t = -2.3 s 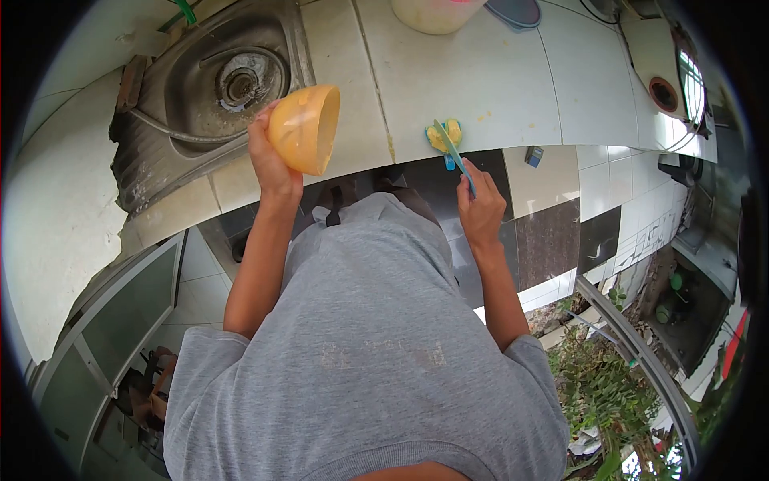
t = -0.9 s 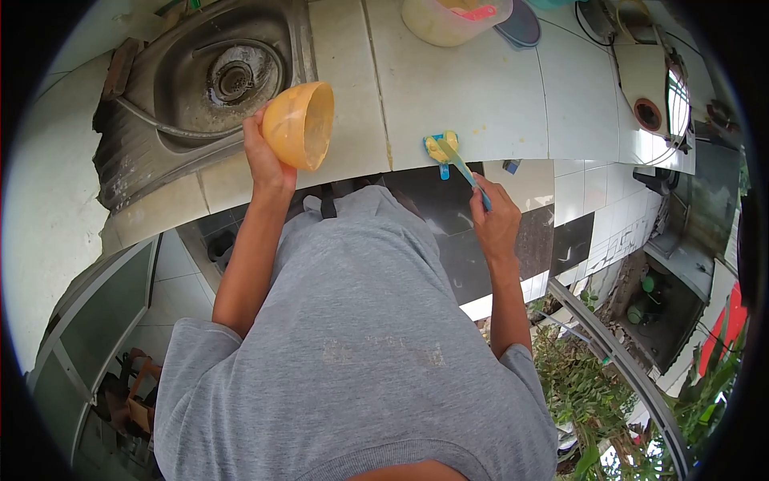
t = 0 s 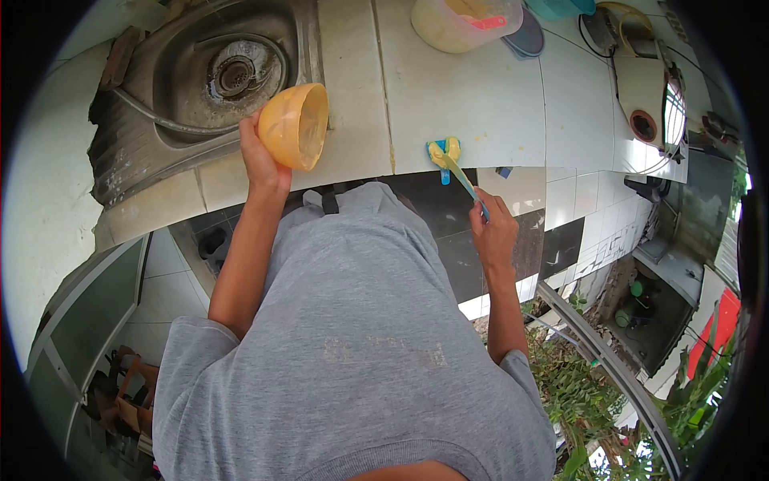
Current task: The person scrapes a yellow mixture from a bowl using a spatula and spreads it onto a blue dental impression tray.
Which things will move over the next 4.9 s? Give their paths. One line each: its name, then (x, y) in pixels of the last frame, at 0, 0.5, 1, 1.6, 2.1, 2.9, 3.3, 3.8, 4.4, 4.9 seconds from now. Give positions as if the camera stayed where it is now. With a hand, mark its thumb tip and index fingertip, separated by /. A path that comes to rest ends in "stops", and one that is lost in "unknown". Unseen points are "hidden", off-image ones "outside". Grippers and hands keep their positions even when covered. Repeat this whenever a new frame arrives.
orange mixing bowl: (294, 126) (291, 129) (287, 133) (284, 136) (289, 134) (286, 133) (285, 134) (285, 134) (283, 136) (311, 109)
blue plastic spatula: (465, 182) (459, 173) (459, 173) (457, 172) (462, 177) (464, 179) (467, 182) (461, 179) (459, 167) (362, 111)
left hand: (252, 113)/(271, 103) (248, 116)/(267, 105) (242, 122)/(262, 109) (241, 125)/(259, 113) (248, 122)/(267, 110) (245, 123)/(263, 111) (244, 122)/(263, 110) (244, 126)/(262, 113) (242, 130)/(261, 115) (261, 89)/(302, 74)
right hand: (478, 205)/(478, 190) (472, 192)/(472, 177) (474, 193)/(473, 178) (471, 192)/(470, 178) (475, 197)/(475, 182) (478, 201)/(478, 186) (481, 204)/(481, 189) (475, 200)/(475, 184) (476, 186)/(477, 172) (414, 147)/(402, 116)

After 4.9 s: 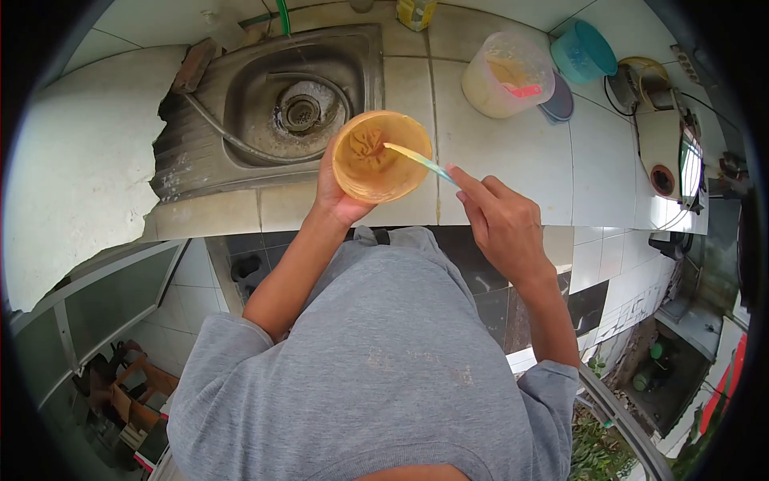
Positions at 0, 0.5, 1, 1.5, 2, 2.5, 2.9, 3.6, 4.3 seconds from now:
orange mixing bowl: (381, 156) (388, 130) (399, 118) (404, 93) (409, 98) (405, 95) (406, 93) (380, 51) (402, 63)
blue plastic spatula: (428, 164) (417, 146) (447, 129) (469, 94) (442, 114) (480, 107) (391, 162) (457, 158) (437, 128)
left hand: (342, 131)/(377, 125) (345, 106)/(378, 99) (358, 87)/(398, 85) (364, 56)/(415, 58) (373, 49)/(419, 60) (356, 52)/(404, 49) (367, 51)/(415, 43) (339, 42)/(374, 25) (359, 42)/(401, 31)
right hand: (465, 197)/(458, 171) (446, 168)/(449, 165) (461, 164)/(461, 130) (480, 137)/(474, 99) (471, 155)/(457, 129) (493, 146)/(495, 126) (411, 181)/(378, 184) (459, 194)/(462, 165) (461, 161)/(454, 142)

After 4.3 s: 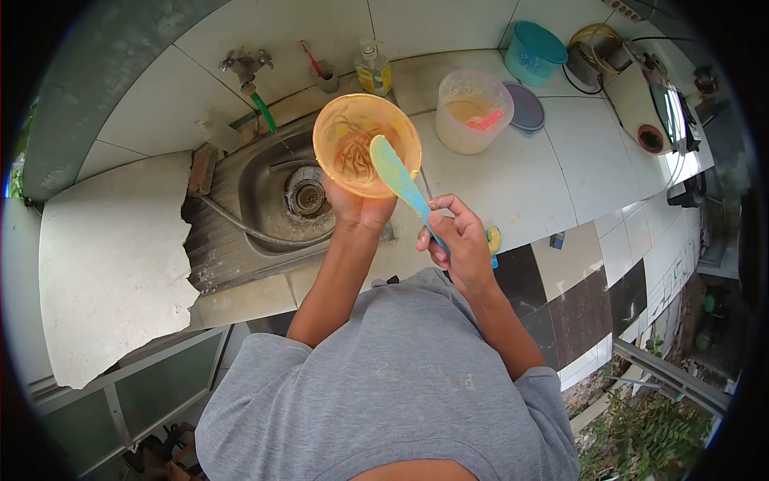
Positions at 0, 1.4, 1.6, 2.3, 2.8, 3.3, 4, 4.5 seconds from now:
orange mixing bowl: (367, 146) (354, 169) (363, 182) (381, 156) (406, 182) (340, 201) (338, 218) (342, 220)
blue plastic spatula: (410, 192) (447, 196) (451, 183) (435, 214) (474, 215) (499, 274) (508, 250) (506, 250)
left hand: (327, 139)/(357, 117) (294, 153)/(327, 126) (308, 153)/(347, 129) (326, 156)/(365, 128) (352, 159)/(383, 135) (303, 195)/(319, 176) (303, 213)/(318, 196) (307, 216)/(321, 201)
right hand: (436, 213)/(428, 198) (482, 211)/(478, 198) (478, 194)/(470, 178) (454, 242)/(454, 226) (504, 236)/(495, 215) (506, 294)/(504, 283) (513, 271)/(515, 254) (511, 271)/(514, 254)

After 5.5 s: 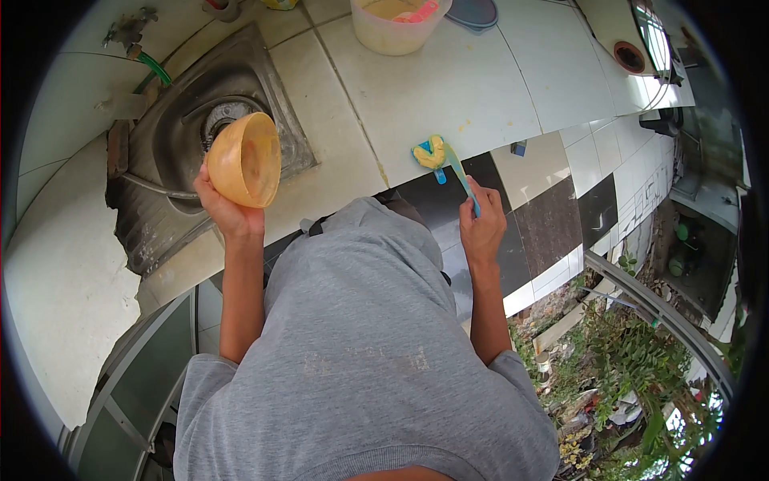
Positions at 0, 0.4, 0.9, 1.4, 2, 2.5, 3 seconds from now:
orange mixing bowl: (245, 160) (246, 162) (247, 164) (252, 167) (251, 127) (229, 143) (240, 154)
blue plastic spatula: (460, 173) (459, 176) (459, 170) (465, 166) (276, 147) (250, 160) (258, 173)
round purple container lid: (472, 12) (472, 12) (472, 12) (472, 12) (472, 12) (477, 8) outside
left hand: (203, 167)/(217, 147) (205, 169)/(219, 150) (205, 173)/(219, 153) (211, 175)/(225, 154) (238, 140)/(264, 116) (212, 146)/(237, 124) (220, 158)/(246, 136)
right hand: (472, 200)/(472, 177) (470, 203)/(470, 180) (470, 194)/(469, 171) (476, 193)/(475, 169) (467, 54)/(469, 42) (466, 30)/(461, 21) outside

